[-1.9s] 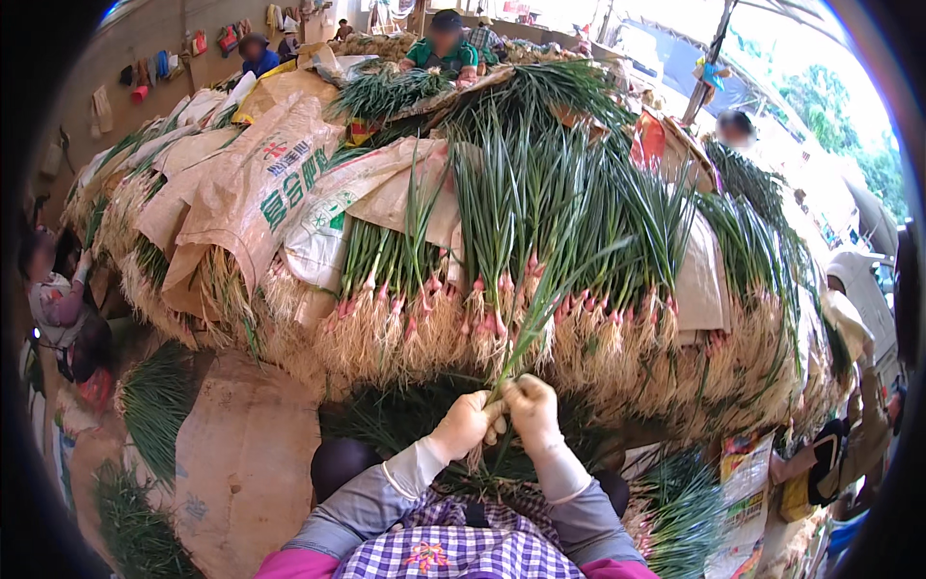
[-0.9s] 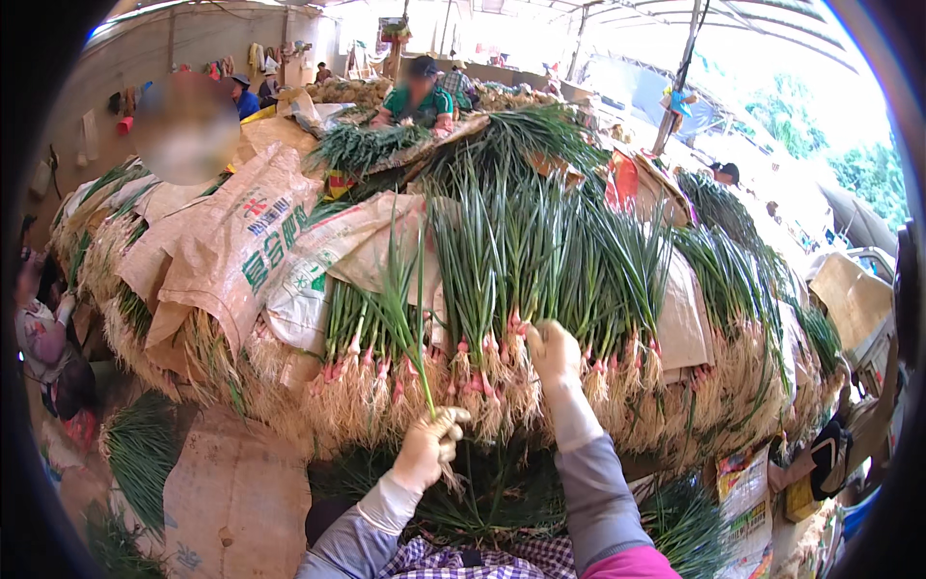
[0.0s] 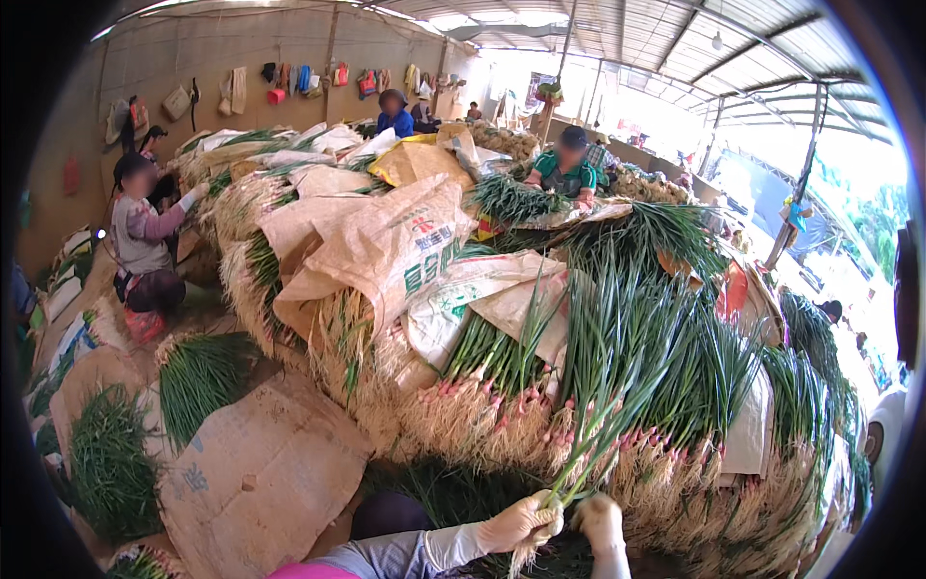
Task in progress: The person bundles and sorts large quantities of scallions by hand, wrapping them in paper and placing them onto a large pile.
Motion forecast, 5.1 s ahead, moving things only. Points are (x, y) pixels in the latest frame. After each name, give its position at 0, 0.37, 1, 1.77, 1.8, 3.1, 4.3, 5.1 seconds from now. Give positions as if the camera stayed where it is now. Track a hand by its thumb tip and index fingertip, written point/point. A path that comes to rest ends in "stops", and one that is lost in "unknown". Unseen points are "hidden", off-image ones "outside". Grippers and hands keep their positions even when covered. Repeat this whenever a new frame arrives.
bunch of scallions: (586, 449) (568, 430) (559, 418) (546, 419) (553, 423) (556, 438) (545, 411) (519, 411)
left hand: (557, 509)/(558, 511) (543, 496)/(546, 504) (549, 473)/(561, 479) (535, 480)/(547, 470) (542, 485)/(556, 475) (542, 506)/(539, 506) (545, 485)/(553, 464) (519, 480)/(525, 467)
right hand: (583, 505)/(581, 511) (544, 505)/(544, 511) (649, 414)/(651, 415) (606, 452)/(616, 457) (618, 439)/(627, 442) (570, 480)/(554, 472) (655, 440)/(666, 436) (576, 514)/(579, 526)

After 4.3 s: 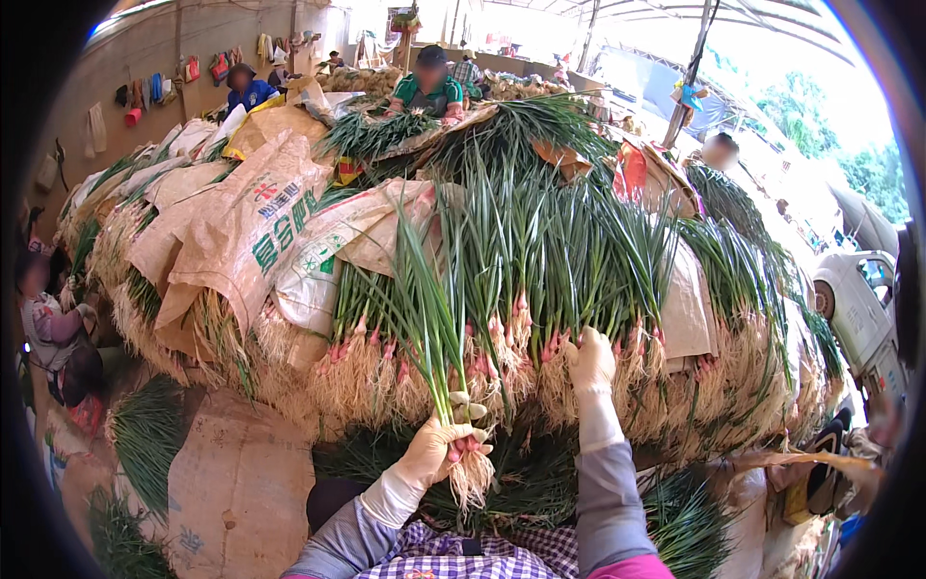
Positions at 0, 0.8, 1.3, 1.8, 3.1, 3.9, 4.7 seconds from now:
bunch of scallions: (437, 347) (408, 356) (444, 380) (441, 397) (411, 372) (429, 345) (429, 376)
left hand: (467, 427)/(466, 401) (436, 431)/(437, 414) (465, 454)/(473, 455) (461, 468)/(470, 471) (439, 456)/(444, 445) (452, 412)/(461, 393) (458, 443)/(464, 450)
right hand: (576, 342)/(587, 335) (520, 441)/(530, 451) (525, 425)/(524, 426) (476, 454)/(474, 460) (675, 483)/(674, 476) (492, 335)/(503, 320) (512, 407)/(505, 410)

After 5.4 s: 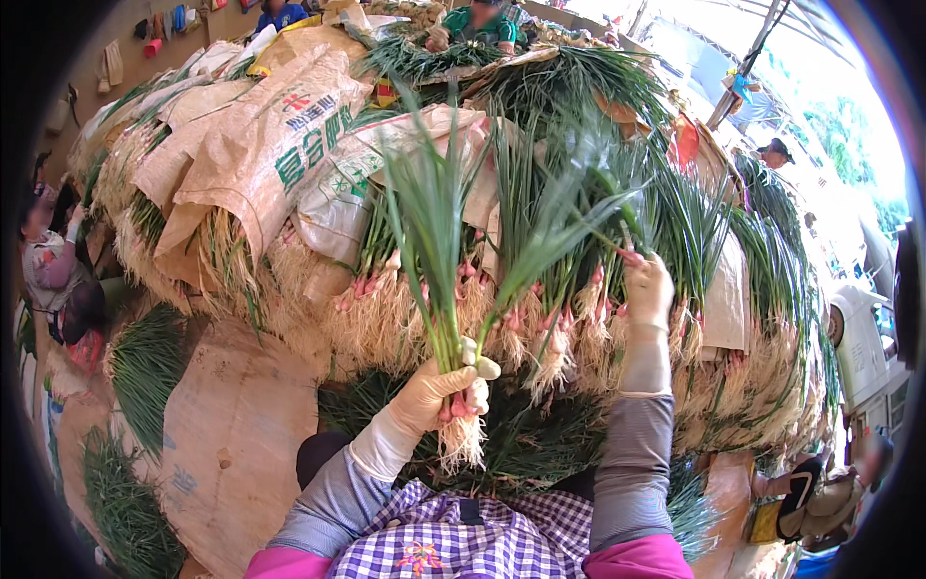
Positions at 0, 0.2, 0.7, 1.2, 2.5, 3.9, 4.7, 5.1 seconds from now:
bunch of scallions: (441, 297) (461, 299) (437, 301) (472, 325) (446, 300) (445, 306) (470, 306) (464, 298)
left hand: (472, 373)/(474, 363) (493, 385)/(491, 360) (477, 375)/(487, 357) (512, 412)/(512, 415) (484, 392)/(487, 374) (471, 396)/(484, 380) (496, 388)/(503, 392) (496, 395)/(502, 376)
right hand: (641, 263)/(639, 255) (640, 296)/(644, 298) (612, 310)/(614, 307) (544, 355)/(546, 352) (552, 325)/(561, 332) (496, 402)/(513, 395) (502, 355)/(498, 364) (581, 264)/(590, 265)

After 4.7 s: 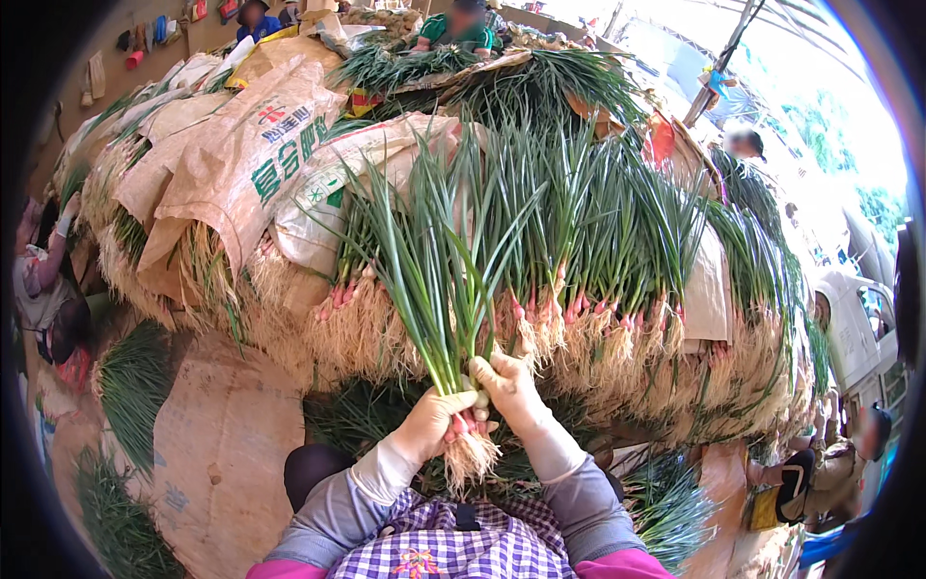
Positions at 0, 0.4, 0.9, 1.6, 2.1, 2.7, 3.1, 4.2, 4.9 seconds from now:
bunch of scallions: (446, 311) (439, 303) (462, 314) (455, 299) (460, 313) (451, 310) (472, 315) (449, 311) (444, 331)
left hand: (475, 392)/(483, 396) (476, 399)/(481, 379) (484, 412)/(487, 402) (488, 397)/(492, 391) (477, 394)/(481, 394) (473, 414)/(490, 399) (497, 404)/(506, 410) (478, 410)/(484, 407) (458, 425)/(473, 422)
right hand: (481, 358)/(477, 368) (557, 264)/(566, 264) (525, 350)/(514, 353) (505, 373)/(517, 362) (501, 340)/(491, 359) (602, 307)/(595, 304) (505, 373)/(509, 379) (568, 382)/(558, 366) (503, 399)/(510, 395)

